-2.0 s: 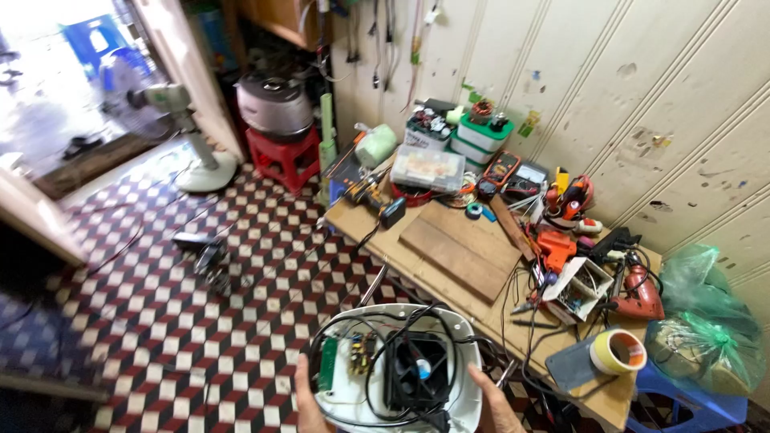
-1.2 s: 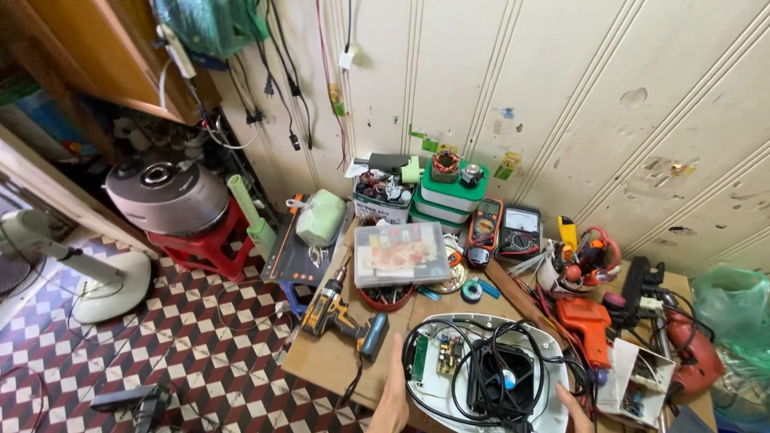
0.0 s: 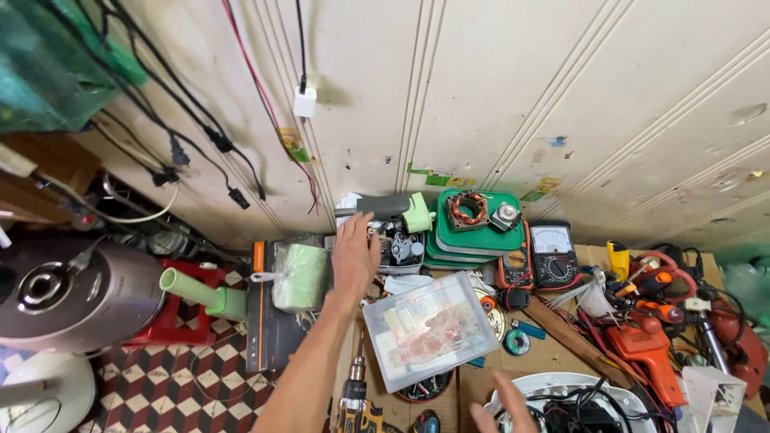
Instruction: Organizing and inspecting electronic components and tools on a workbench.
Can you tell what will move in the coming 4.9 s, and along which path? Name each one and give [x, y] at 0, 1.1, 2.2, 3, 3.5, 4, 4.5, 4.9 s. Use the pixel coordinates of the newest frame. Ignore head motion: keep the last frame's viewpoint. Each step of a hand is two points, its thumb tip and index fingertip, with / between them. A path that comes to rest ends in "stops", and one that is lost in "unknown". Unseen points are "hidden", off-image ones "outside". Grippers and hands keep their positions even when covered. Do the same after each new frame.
gray and green handheld appliance: [390, 208] [432, 308] [420, 294] stops
crumpled white paper: [348, 206] [348, 206] [335, 214] [408, 275] [448, 317] [447, 322] [445, 323] [441, 318]
left hand: [376, 238]/[370, 216] [421, 333]/[408, 305] [328, 217]/[326, 217] [432, 318]/[426, 279] [369, 283]/[368, 272] [418, 263]/[410, 251] [383, 268]/[377, 261] [355, 264]/[354, 258]
right hand: [482, 404]/[503, 371] [459, 330]/[465, 314] [408, 253]/[423, 230] [428, 275]/[417, 289] [451, 307]/[448, 311] [448, 313]/[447, 317] [445, 311]/[447, 307] [439, 308]/[441, 301]

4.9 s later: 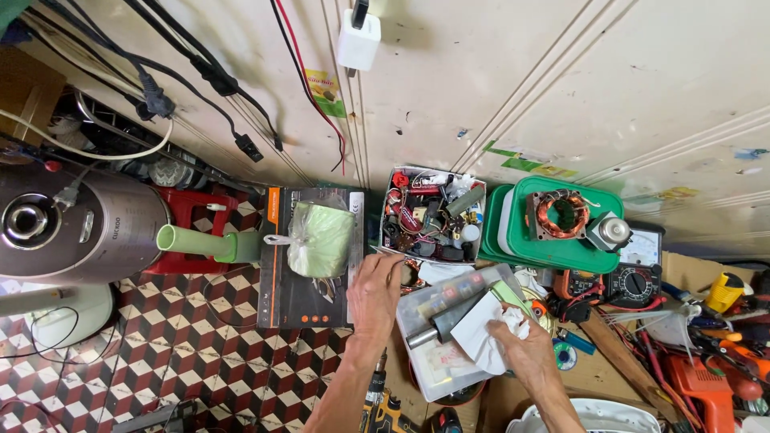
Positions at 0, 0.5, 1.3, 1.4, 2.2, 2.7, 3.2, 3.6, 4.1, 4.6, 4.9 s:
crumpled white paper: [488, 333] [488, 332] [484, 331] [483, 331] [505, 312] [465, 260] [458, 245] [445, 258] [454, 260] [464, 278] [464, 271]
left hand: [397, 265]/[396, 256] [433, 246]/[433, 221] [402, 207]/[411, 205] [404, 202]/[415, 200] [482, 290]/[479, 282] [449, 277]/[453, 245] [444, 251]/[426, 208] [438, 208]/[417, 190] [450, 246]/[442, 228] [449, 260]/[443, 242] [448, 241]/[436, 227]
right hand: [491, 326]/[492, 313] [490, 327]/[493, 311] [491, 325]/[492, 309] [491, 324]/[493, 308] [508, 302]/[504, 296] [455, 243]/[467, 221] [451, 237]/[461, 220] [437, 254]/[456, 227] [442, 253]/[451, 245] [462, 259]/[467, 249] [465, 252]/[466, 245]

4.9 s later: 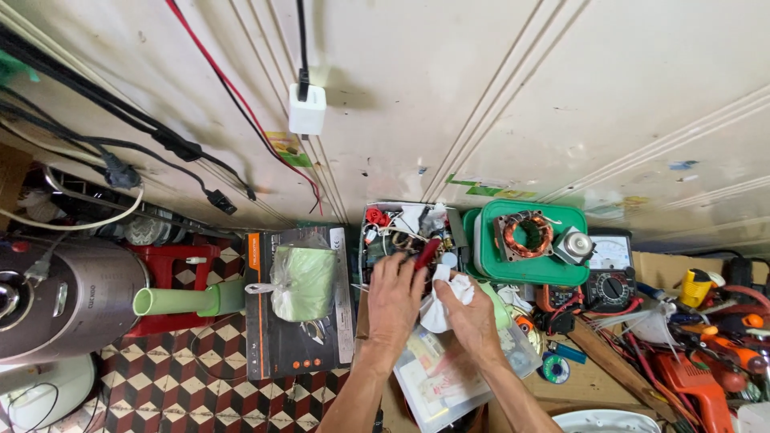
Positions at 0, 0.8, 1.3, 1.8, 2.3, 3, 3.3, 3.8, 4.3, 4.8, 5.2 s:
crumpled white paper: [443, 301] [418, 262] [430, 278] [437, 276] [430, 283] [398, 295] [404, 296] [419, 295] [425, 298] [408, 304] [457, 327]
left hand: [423, 274]/[410, 261] [408, 235]/[399, 208] [422, 248]/[407, 229] [416, 278]/[415, 259] [409, 277]/[411, 261] [378, 251]/[397, 235] [399, 237]/[395, 234] [394, 258]/[384, 225] [394, 252]/[385, 228] [399, 258]/[390, 232] [402, 248]/[390, 229]
right hand: [441, 283]/[441, 274] [412, 262]/[424, 253] [427, 264]/[437, 262] [443, 260]/[451, 262] [431, 269]/[439, 246] [407, 309]/[406, 263] [408, 306]/[413, 264] [413, 281]/[411, 270] [418, 299]/[424, 262] [430, 323]/[415, 278] [463, 311]/[456, 304]

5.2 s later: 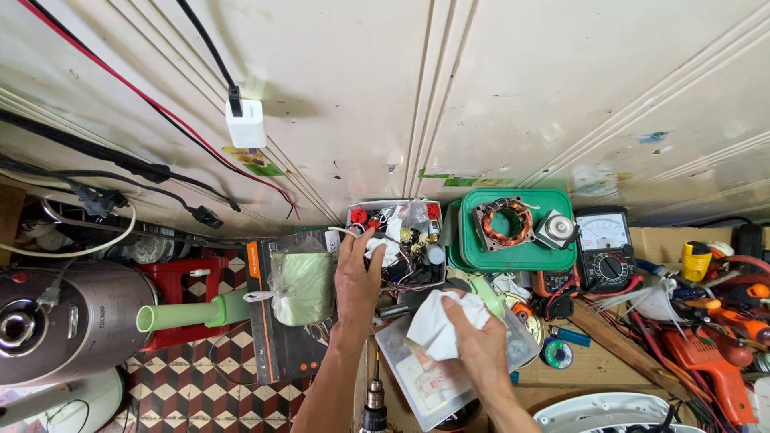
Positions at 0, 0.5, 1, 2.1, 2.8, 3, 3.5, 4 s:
crumpled white paper: [445, 322] [473, 337] [497, 377] [391, 221] [402, 240] stops
left hand: [382, 248]/[369, 229] [387, 236]/[372, 217] [469, 290]/[459, 273] [398, 249]/[395, 223] [392, 252]/[384, 221] [376, 308]/[361, 278] [417, 405]/[408, 394] [423, 418]/[408, 398]
right hand: [445, 306]/[440, 300] [479, 319]/[482, 308] [505, 356]/[501, 348] [404, 247]/[405, 216] outside/[495, 427] outside [540, 343]/[544, 320] [524, 371]/[528, 333]

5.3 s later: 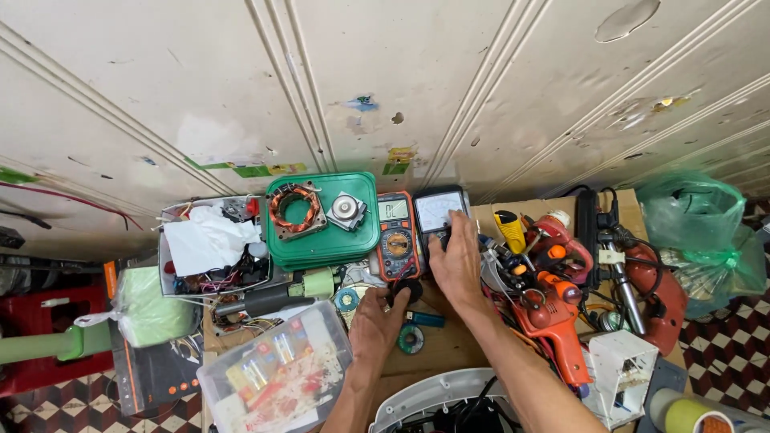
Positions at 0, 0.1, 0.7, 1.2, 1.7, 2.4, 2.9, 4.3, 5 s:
orange digital multimeter: [397, 237] [397, 237] [395, 229] [406, 260] [416, 321] [420, 324] [432, 308] [421, 328] [421, 328]
black analog multimeter: [443, 224] [443, 224] [442, 218] [466, 226] [465, 299] [455, 343] stops
clear plastic case with yellow label: hidden hidden hidden [425, 247] [425, 247] [425, 247] [418, 235] [463, 276] outside
left hand: [408, 294]/[384, 294] [399, 279]/[378, 287] [422, 256]/[376, 241] [436, 293]/[388, 260] [436, 355]/[397, 308] [414, 343]/[393, 316] [448, 359]/[411, 312] [385, 407]/[360, 373] outside
right hand: [433, 239]/[450, 213] [436, 223]/[462, 194] [411, 239]/[464, 188] [432, 254]/[506, 200] [461, 345]/[516, 269] [451, 316]/[442, 287] [445, 241]/[447, 243] [501, 296]/[527, 287] outside

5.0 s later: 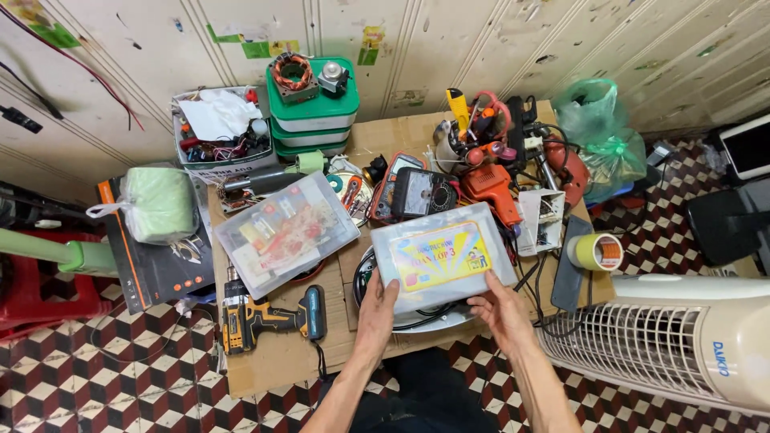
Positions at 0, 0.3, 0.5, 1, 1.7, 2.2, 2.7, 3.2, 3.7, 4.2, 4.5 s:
clear plastic case with yellow label: [443, 256] [461, 257] [463, 257] [466, 251] [470, 248] [471, 250] [470, 249] [469, 250] [489, 246] [449, 240] [449, 235]
left hand: [395, 282]/[378, 268] [419, 289]/[397, 269] [418, 290]/[393, 274] [426, 300]/[427, 302] [425, 297]/[425, 300] [427, 294]/[425, 296] [426, 295]/[425, 296] [426, 294]/[424, 295] [439, 285]/[397, 281] [364, 159]/[350, 152] [358, 172]/[344, 167]
right hand: [490, 275]/[479, 282] [495, 281]/[480, 284] [502, 270]/[492, 275] [503, 269]/[498, 273] [509, 267]/[503, 272] [510, 267]/[502, 270] [518, 261]/[503, 268] [521, 258]/[509, 265] [553, 252]/[531, 262] [525, 257]/[522, 251] [511, 265]/[514, 253]

